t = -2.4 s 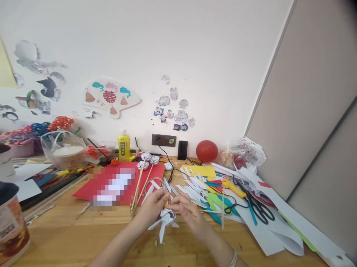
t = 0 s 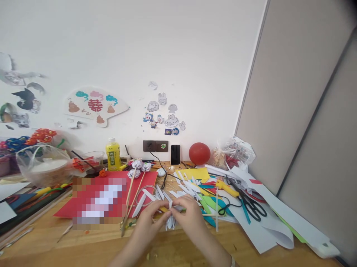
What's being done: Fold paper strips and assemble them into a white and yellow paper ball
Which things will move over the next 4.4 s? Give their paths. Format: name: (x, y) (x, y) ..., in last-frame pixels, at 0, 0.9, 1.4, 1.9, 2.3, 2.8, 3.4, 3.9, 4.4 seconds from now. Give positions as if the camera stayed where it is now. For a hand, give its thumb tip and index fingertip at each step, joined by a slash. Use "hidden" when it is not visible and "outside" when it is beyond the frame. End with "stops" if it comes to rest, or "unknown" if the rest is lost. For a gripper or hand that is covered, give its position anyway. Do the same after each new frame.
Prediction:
white and yellow paper ball: (171, 219) (171, 212) (172, 210) (172, 209) (170, 211) (169, 229) (169, 237) stops
left hand: (170, 209)/(172, 207) (165, 215)/(173, 205) (165, 214)/(172, 206) (165, 215)/(172, 211) (165, 215)/(170, 214) (170, 212)/(167, 217) (170, 228)/(167, 221) (169, 227)/(165, 224) (166, 227)/(166, 230)
right hand: (173, 208)/(171, 207) (173, 206)/(172, 206) (175, 205)/(173, 205) (177, 207)/(173, 208) (175, 209)/(173, 212) (170, 218)/(172, 215) (167, 226)/(171, 220) (166, 227)/(170, 222) (173, 228)/(170, 223)

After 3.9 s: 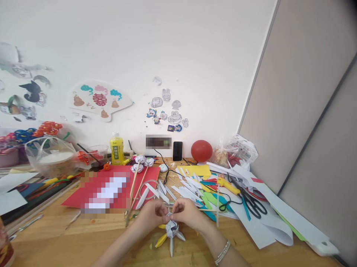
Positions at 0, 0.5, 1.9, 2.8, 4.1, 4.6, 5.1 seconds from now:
white and yellow paper ball: (172, 228) (172, 229) (166, 218) (170, 207) (170, 210) (173, 216) (172, 226)
left hand: (171, 220)/(167, 217) (168, 219)/(168, 222) (166, 198)/(163, 205) (165, 194)/(167, 196) (169, 203)/(169, 202) (172, 206)/(172, 209) (173, 213)/(168, 215)
right hand: (169, 220)/(172, 215) (175, 221)/(172, 217) (169, 214)/(161, 215) (179, 194)/(176, 188) (175, 202)/(172, 203) (173, 204)/(175, 206) (170, 216)/(173, 210)

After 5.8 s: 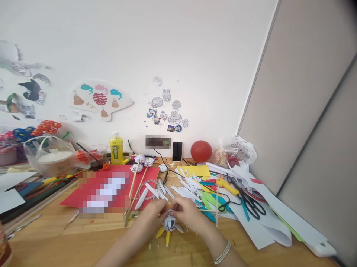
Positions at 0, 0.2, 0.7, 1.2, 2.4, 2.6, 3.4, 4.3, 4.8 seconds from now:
white and yellow paper ball: (170, 223) (170, 223) (165, 223) (162, 218) (170, 214) (169, 214) (169, 212) (171, 227) (170, 225)
left hand: (167, 213)/(166, 217) (169, 212)/(169, 212) (166, 203)/(163, 212) (163, 198)/(159, 208) (169, 203)/(172, 201) (171, 204)/(172, 202) (168, 204)/(169, 203) (169, 212)/(168, 215) (170, 214)/(168, 214)
right hand: (171, 214)/(171, 214) (173, 214)/(169, 214) (167, 214)/(162, 217) (167, 213)/(159, 212) (173, 204)/(172, 199) (173, 205)/(171, 201) (173, 205)/(173, 204) (170, 216)/(173, 212) (171, 214)/(173, 211)

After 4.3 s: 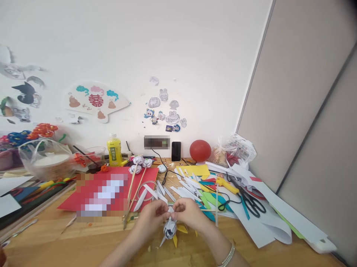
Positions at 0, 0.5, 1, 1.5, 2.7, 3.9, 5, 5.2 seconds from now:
white and yellow paper ball: (170, 228) (169, 226) (170, 226) (169, 221) (162, 220) (170, 214) stops
left hand: (169, 213)/(167, 216) (169, 215)/(167, 214) (167, 216)/(166, 220) (167, 203)/(166, 211) (164, 202)/(160, 213) (169, 205)/(171, 199) (168, 204)/(168, 201) (169, 204)/(169, 203)
right hand: (169, 217)/(172, 213) (171, 215)/(172, 211) (170, 216)/(168, 213) (168, 212)/(167, 211) (167, 210)/(162, 220) (172, 204)/(171, 201) stops

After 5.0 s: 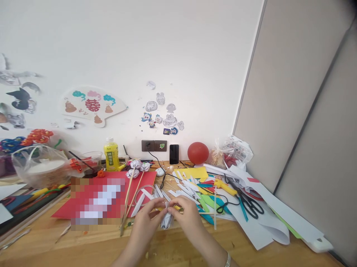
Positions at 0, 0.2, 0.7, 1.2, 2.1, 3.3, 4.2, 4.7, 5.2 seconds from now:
white and yellow paper ball: (167, 218) (167, 218) (165, 217) (166, 212) (167, 213) (166, 211) (165, 225) (165, 238) (165, 236)
left hand: (166, 208)/(166, 206) (167, 209)/(167, 207) (165, 207)/(166, 204) (162, 212)/(166, 208) (162, 213)/(166, 210) (162, 213)/(165, 213) (167, 213)/(164, 215) (169, 225)/(166, 222) (167, 225)/(160, 223)
right hand: (171, 208)/(167, 207) (172, 208)/(169, 207) (170, 209)/(166, 203) (170, 209)/(166, 208) (172, 213)/(167, 212) (171, 211)/(167, 211) (169, 212)/(169, 212) (164, 228)/(169, 220) (164, 226)/(168, 219)

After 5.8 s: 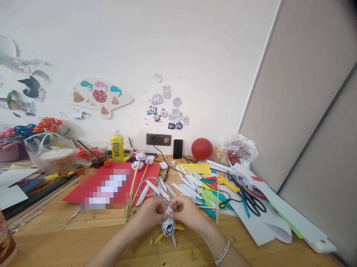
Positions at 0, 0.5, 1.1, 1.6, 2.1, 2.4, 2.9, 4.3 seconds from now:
white and yellow paper ball: (168, 227) (166, 224) (163, 218) (162, 215) (159, 209) (160, 203) (172, 211) (170, 228)
left hand: (167, 215)/(164, 216) (168, 197)/(167, 207) (165, 196)/(161, 204) (163, 193)/(159, 202) (161, 189)/(158, 198) (159, 187)/(159, 195) (174, 201)/(175, 198) (173, 217)/(168, 215)
right hand: (167, 217)/(169, 211) (170, 213)/(167, 214) (168, 212)/(161, 215) (167, 210)/(158, 209) (166, 208)/(160, 203) (175, 197)/(173, 187) (175, 199)/(174, 196) (169, 215)/(173, 211)

